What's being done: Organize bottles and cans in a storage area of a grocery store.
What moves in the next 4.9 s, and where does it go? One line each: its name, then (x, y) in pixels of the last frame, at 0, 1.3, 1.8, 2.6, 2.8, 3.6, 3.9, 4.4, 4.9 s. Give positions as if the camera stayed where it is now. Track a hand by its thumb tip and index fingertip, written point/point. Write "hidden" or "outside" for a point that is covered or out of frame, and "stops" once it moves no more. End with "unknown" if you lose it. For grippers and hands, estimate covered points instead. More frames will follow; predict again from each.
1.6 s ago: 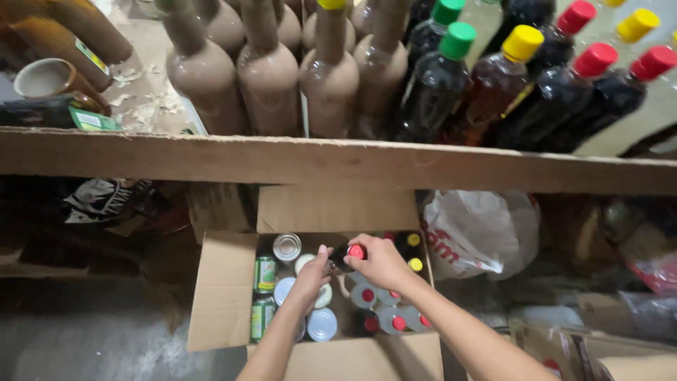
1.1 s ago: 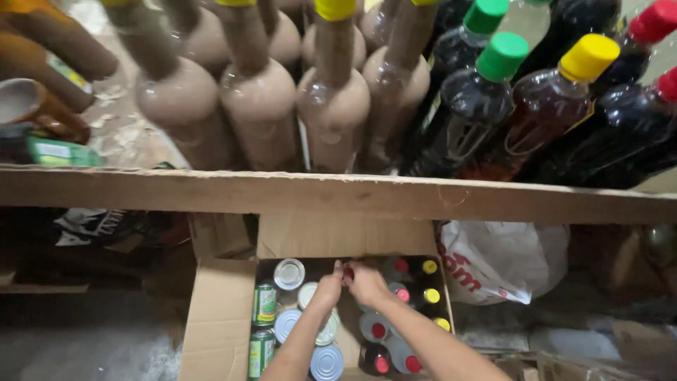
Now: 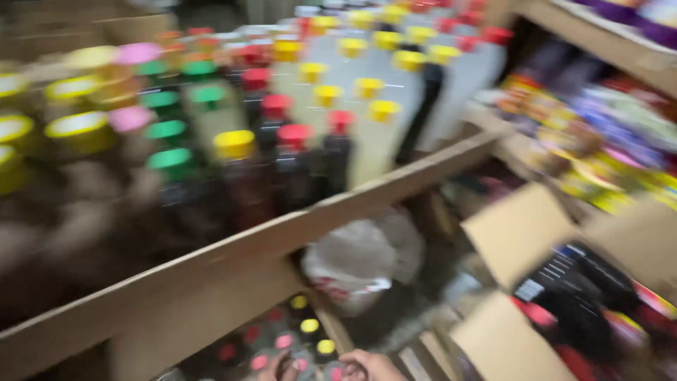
dark sauce bottle with red cap: (580, 312) (564, 309) (568, 315) (625, 330) (578, 348) outside outside outside outside
left hand: (300, 356)/(290, 339) (580, 292)/(563, 262) (573, 293)/(564, 272) (587, 301)/(572, 300) (520, 332)/(511, 349) outside outside outside outside
right hand: (349, 365)/(342, 359) (583, 355)/(595, 340) (582, 357)/(593, 346) outside (649, 360)/(650, 344) outside outside outside outside

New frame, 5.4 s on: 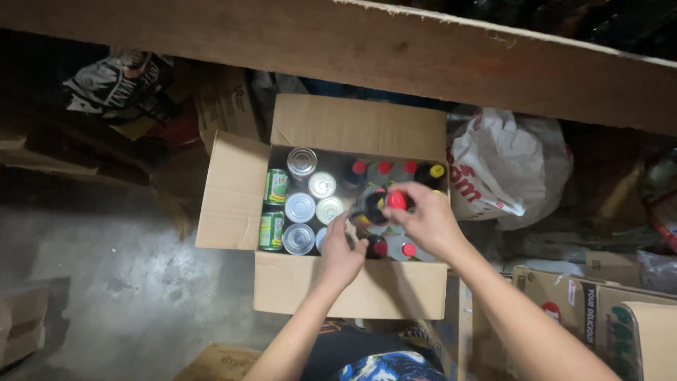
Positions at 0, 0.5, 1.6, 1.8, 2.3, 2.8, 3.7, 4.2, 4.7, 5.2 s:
dark sauce bottle with red cap: (374, 208) (355, 190) (354, 194) stops
dark sauce bottle with red cap: outside outside outside outside outside outside outside outside outside (511, 302)
left hand: (365, 242)/(349, 211) (351, 214)/(345, 191) (354, 169)/(347, 150) (359, 175)/(357, 165) (356, 171)/(347, 159) (470, 232)/(472, 221) (618, 345)/(621, 331) (547, 335)/(545, 325) (545, 292)/(556, 293) (491, 323)/(493, 285)
right hand: (384, 213)/(391, 192) (354, 194)/(357, 176) (354, 195)/(363, 174) (375, 214)/(382, 192) (420, 279)/(425, 269) (580, 363)/(581, 362) outside outside outside (593, 275)/(573, 274)

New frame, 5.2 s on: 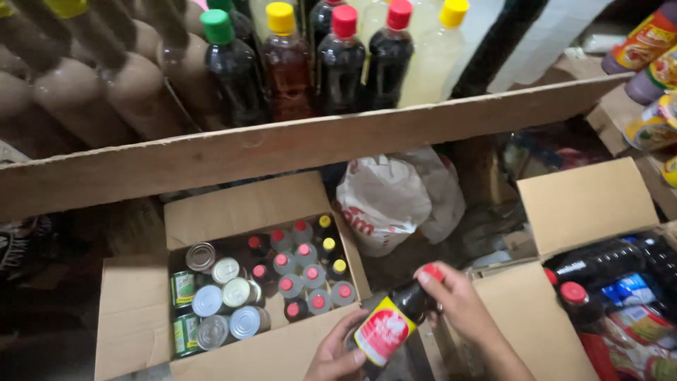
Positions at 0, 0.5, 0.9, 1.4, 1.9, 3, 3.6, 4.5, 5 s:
dark sauce bottle with red cap: (391, 324) (297, 326) (257, 304) (243, 290) (247, 293) (264, 297) stops
dark sauce bottle with red cap: (582, 305) (582, 305) (582, 305) (582, 305) (582, 305) (582, 305) (582, 305) (570, 312) (624, 320)
left hand: (359, 354)/(367, 315) (291, 361)/(300, 313) (258, 335)/(250, 301) (258, 336)/(256, 315) (268, 328)/(263, 309) (275, 324)/(264, 298) (301, 339)/(293, 313) (528, 327)/(529, 272) (507, 329)/(517, 296)
right hand: (425, 277)/(418, 281) (318, 305)/(322, 299) (250, 302)/(255, 286) (244, 294)/(245, 278) (247, 297)/(247, 283) (265, 297)/(268, 288) (358, 356)/(364, 335) (559, 314)/(577, 287) (643, 331)/outside

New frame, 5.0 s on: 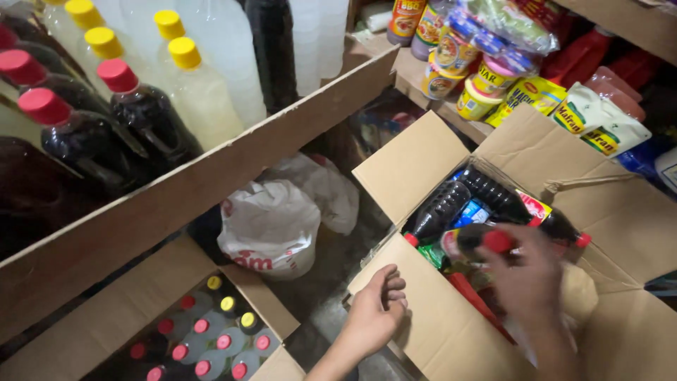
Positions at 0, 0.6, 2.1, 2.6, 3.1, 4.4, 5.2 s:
dark sauce bottle with red cap: (475, 243) (383, 313) outside outside outside outside outside
left hand: (398, 302)/(397, 266) (349, 349)/(350, 312) outside outside outside outside outside
right hand: (482, 251)/(499, 228) (431, 285)/(420, 258) outside outside outside outside outside/(216, 378)

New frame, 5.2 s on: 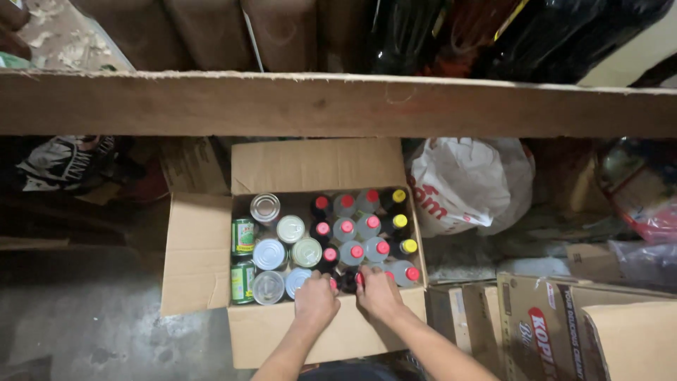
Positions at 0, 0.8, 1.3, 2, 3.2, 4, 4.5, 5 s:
dark sauce bottle with red cap: hidden hidden outside outside outside (364, 229) (299, 199) (295, 206)
left hand: (337, 299)/(329, 288) (350, 316)/(342, 282) (473, 335)/(488, 304) outside (619, 337)/(635, 342) (336, 266)/(320, 234) (312, 264)/(290, 242) (310, 263)/(289, 244)
right hand: (360, 286)/(361, 272) (386, 337)/(392, 311) outside/(583, 368) outside outside (389, 232)/(397, 214) (309, 206)/(312, 189) (301, 214)/(299, 200)

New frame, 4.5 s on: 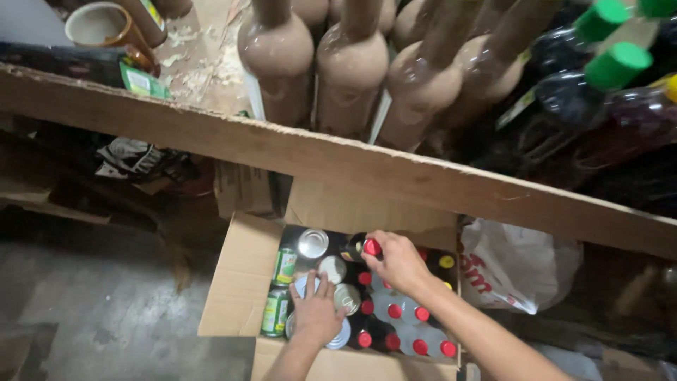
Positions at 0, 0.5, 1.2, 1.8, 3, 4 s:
dark sauce bottle with red cap: (358, 248) (343, 247) (339, 244) (342, 249) stops
left hand: (347, 309)/(328, 280) (345, 308)/(327, 282) (343, 307)/(325, 279) (340, 312)/(329, 281) outside outside
right hand: (364, 256)/(370, 239) (346, 255)/(345, 240) (349, 250)/(343, 230) (432, 367)/(429, 354) outside outside

